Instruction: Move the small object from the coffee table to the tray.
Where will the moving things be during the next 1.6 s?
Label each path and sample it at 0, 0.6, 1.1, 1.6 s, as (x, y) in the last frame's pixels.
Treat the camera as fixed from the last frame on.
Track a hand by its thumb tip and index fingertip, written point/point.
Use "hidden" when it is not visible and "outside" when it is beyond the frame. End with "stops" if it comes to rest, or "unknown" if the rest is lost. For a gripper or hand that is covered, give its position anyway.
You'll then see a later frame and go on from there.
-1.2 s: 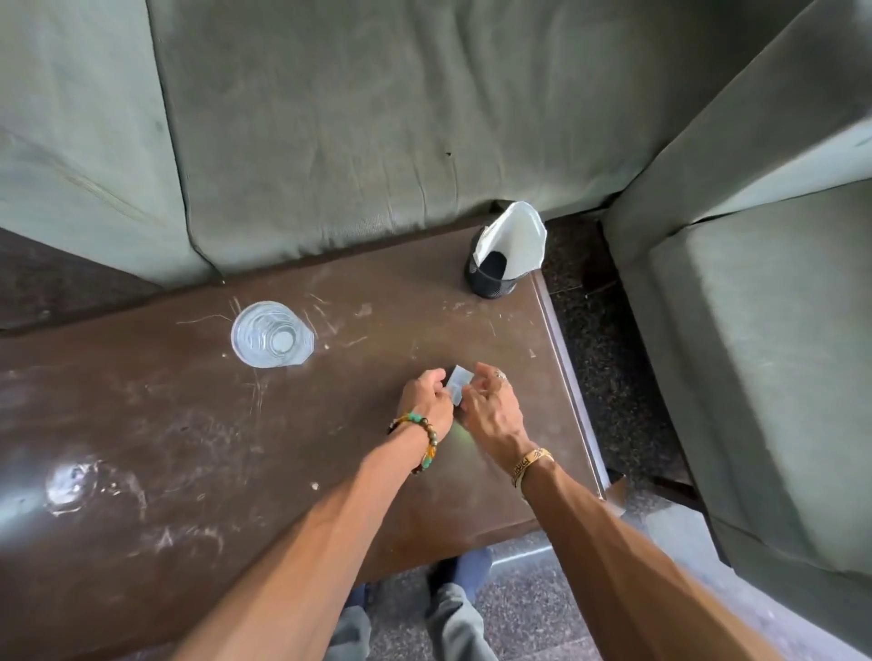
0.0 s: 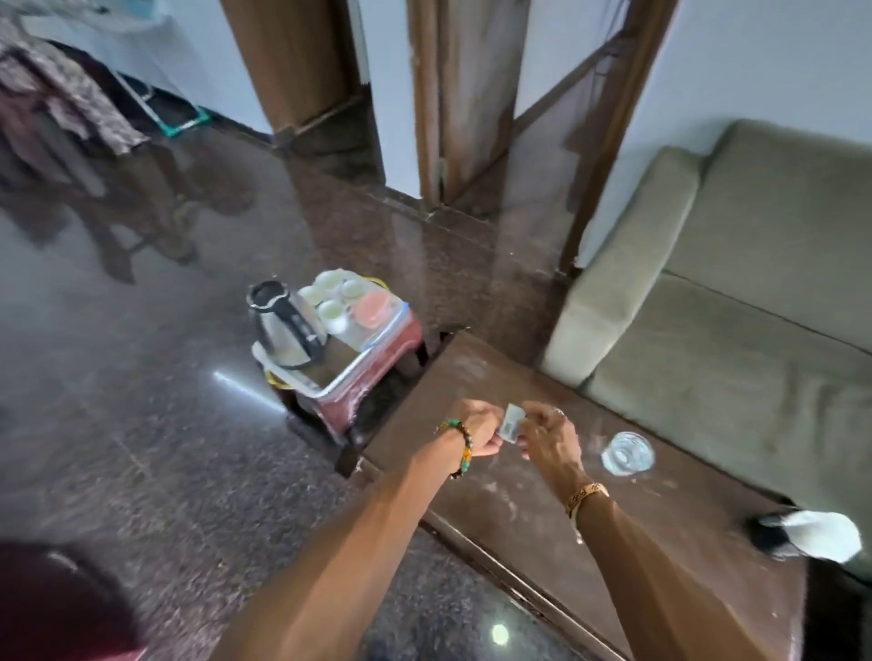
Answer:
small pale gray rectangular packet: (511, 423) (306, 360) (328, 317) (362, 305)
left hand: (494, 431)/(506, 424) (294, 370)/(304, 351) (318, 320)/(322, 309) (353, 308)/(361, 307)
right hand: (526, 429)/(517, 415) (318, 361)/(308, 355) (335, 315)/(335, 309) (362, 306)/(367, 302)

